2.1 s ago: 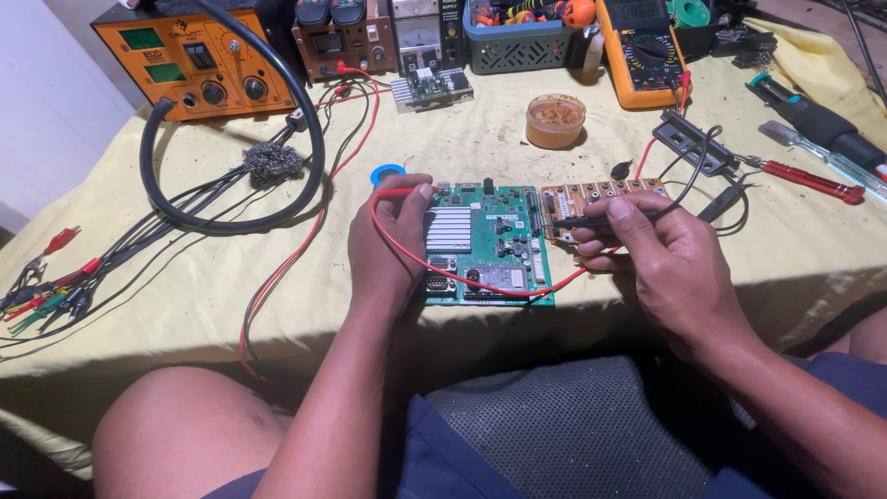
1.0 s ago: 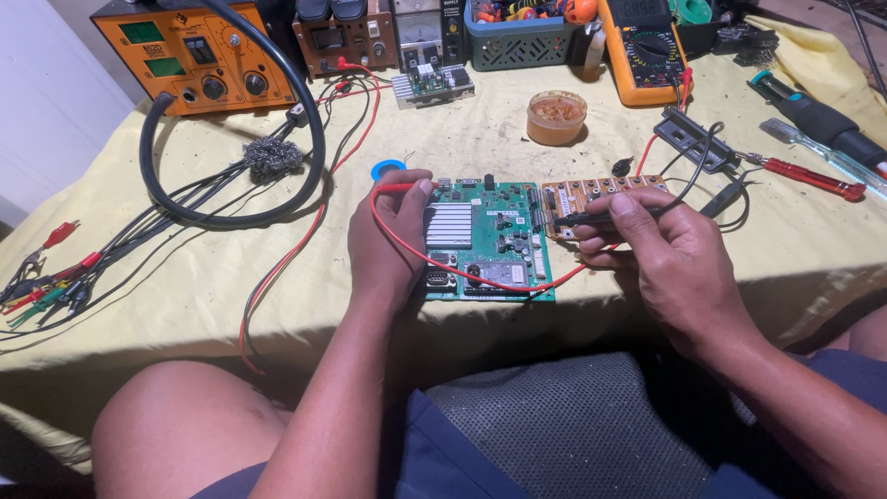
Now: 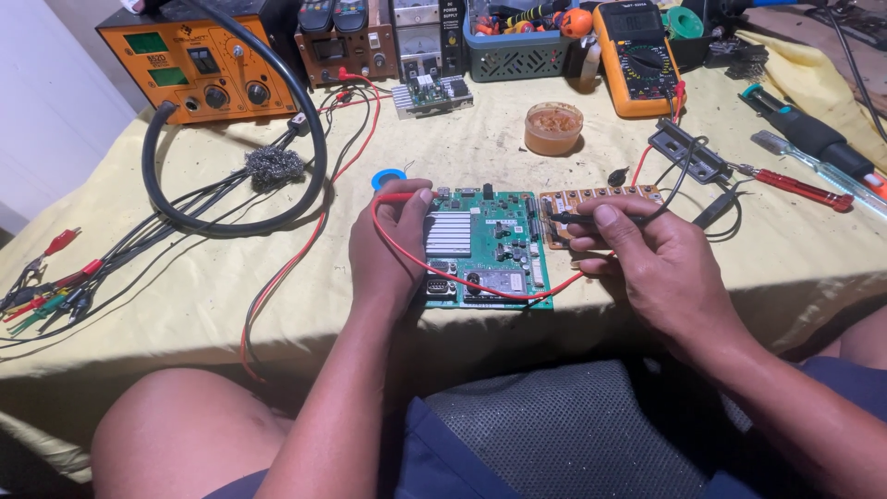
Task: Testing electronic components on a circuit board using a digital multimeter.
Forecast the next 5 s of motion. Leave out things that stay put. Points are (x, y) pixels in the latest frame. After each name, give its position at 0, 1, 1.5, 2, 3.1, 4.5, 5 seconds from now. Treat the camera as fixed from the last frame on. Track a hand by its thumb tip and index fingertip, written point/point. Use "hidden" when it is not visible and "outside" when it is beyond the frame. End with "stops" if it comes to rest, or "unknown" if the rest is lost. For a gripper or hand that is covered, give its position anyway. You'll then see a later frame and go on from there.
black multimeter probe: (588, 219) (587, 228) (588, 231) (591, 201) (579, 205) (583, 209) (582, 212)
right hand: (600, 208)/(576, 212) (598, 218)/(573, 222) (600, 216)/(574, 226) (597, 194)/(580, 193) (587, 202)/(568, 195) (588, 207)/(567, 203) (584, 210)/(563, 204)

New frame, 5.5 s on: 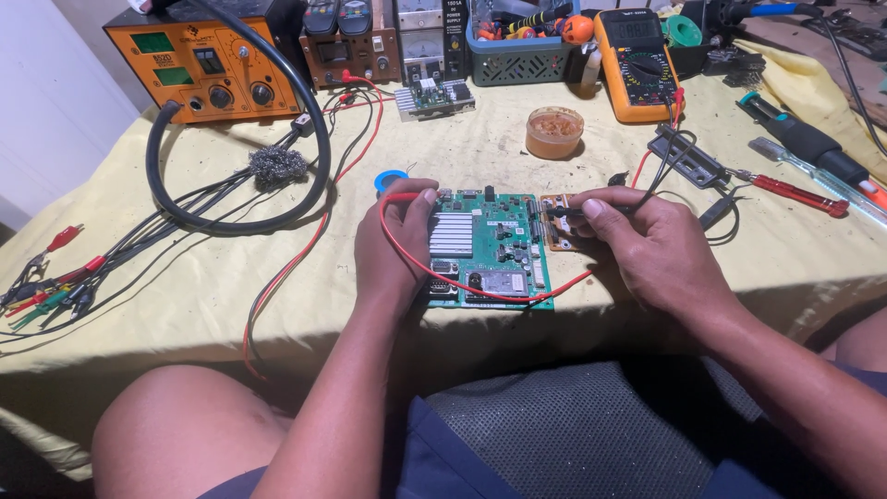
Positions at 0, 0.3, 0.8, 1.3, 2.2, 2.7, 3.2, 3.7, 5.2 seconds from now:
right hand: (589, 209)/(567, 205) (585, 211)/(564, 205) (590, 193)/(572, 186) (587, 199)/(570, 191) stops

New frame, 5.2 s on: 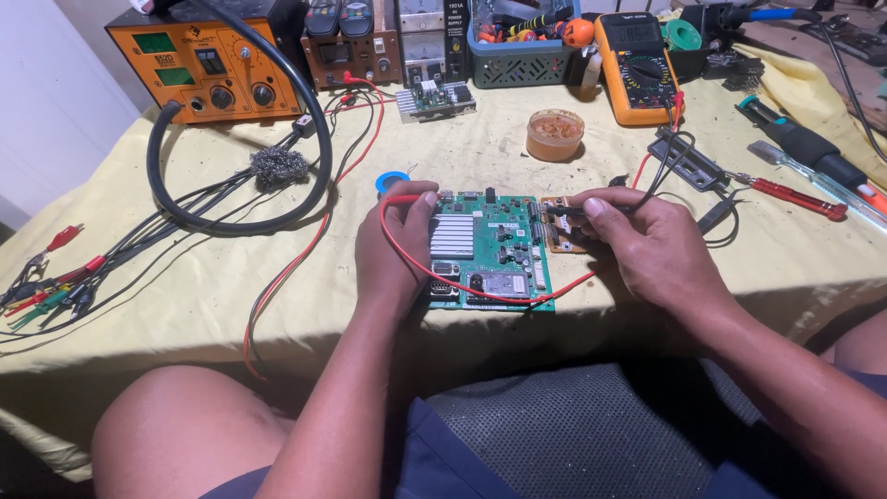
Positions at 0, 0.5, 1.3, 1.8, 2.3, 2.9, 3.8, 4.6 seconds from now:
black multimeter probe: (586, 211) (587, 211) (588, 211) (589, 211) (591, 214) (695, 175) (694, 202) (687, 205)
right hand: (589, 205)/(569, 200) (588, 205)/(567, 202) (583, 205)/(563, 204) (583, 205)/(561, 203) (585, 205)/(564, 206) (680, 173)/(688, 168) (682, 201)/(658, 189) (670, 202)/(650, 194)

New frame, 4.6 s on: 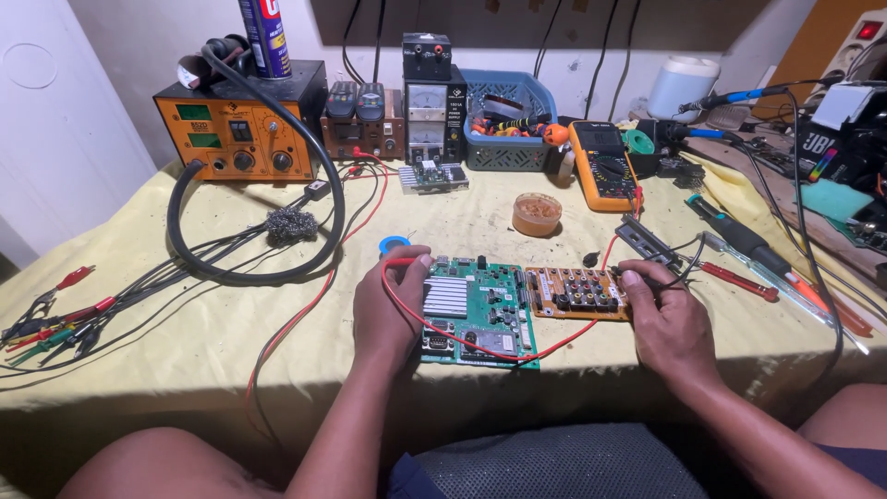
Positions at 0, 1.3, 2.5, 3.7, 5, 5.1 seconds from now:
black multimeter probe: (647, 280) (644, 283) (644, 285) (644, 283) (562, 247) (534, 253)
right hand: (634, 277)/(617, 270) (629, 281)/(616, 273) (630, 281)/(614, 273) (628, 282)/(614, 274) (562, 242)/(558, 235) (532, 251)/(527, 243)

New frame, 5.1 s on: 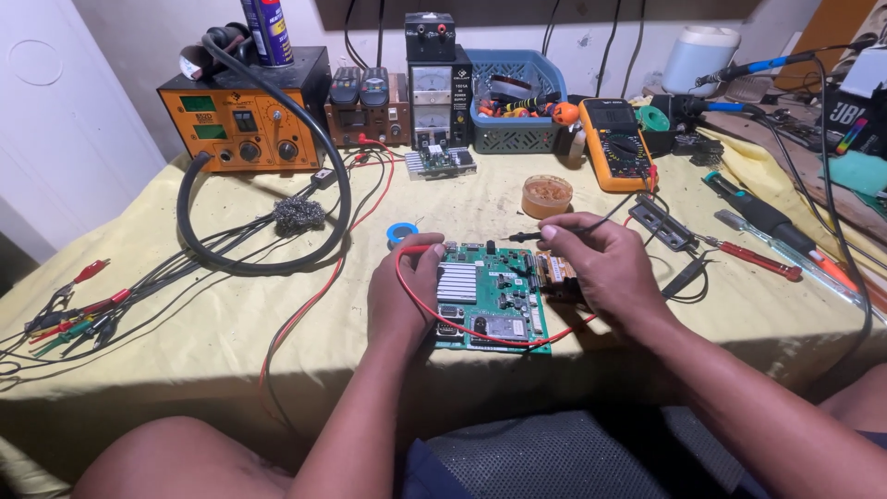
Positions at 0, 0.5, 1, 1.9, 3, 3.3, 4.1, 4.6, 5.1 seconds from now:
black multimeter probe: (545, 236) (513, 245) (513, 246) (518, 247) (522, 247) (521, 248) (560, 258) (566, 276) (567, 291)
right hand: (542, 233)/(537, 225) (509, 248)/(498, 237) (510, 248)/(499, 236) (518, 246)/(506, 235) (523, 245)/(512, 235) (522, 244)/(511, 234) (553, 256)/(557, 253) (560, 267)/(553, 273) (558, 283)/(548, 283)

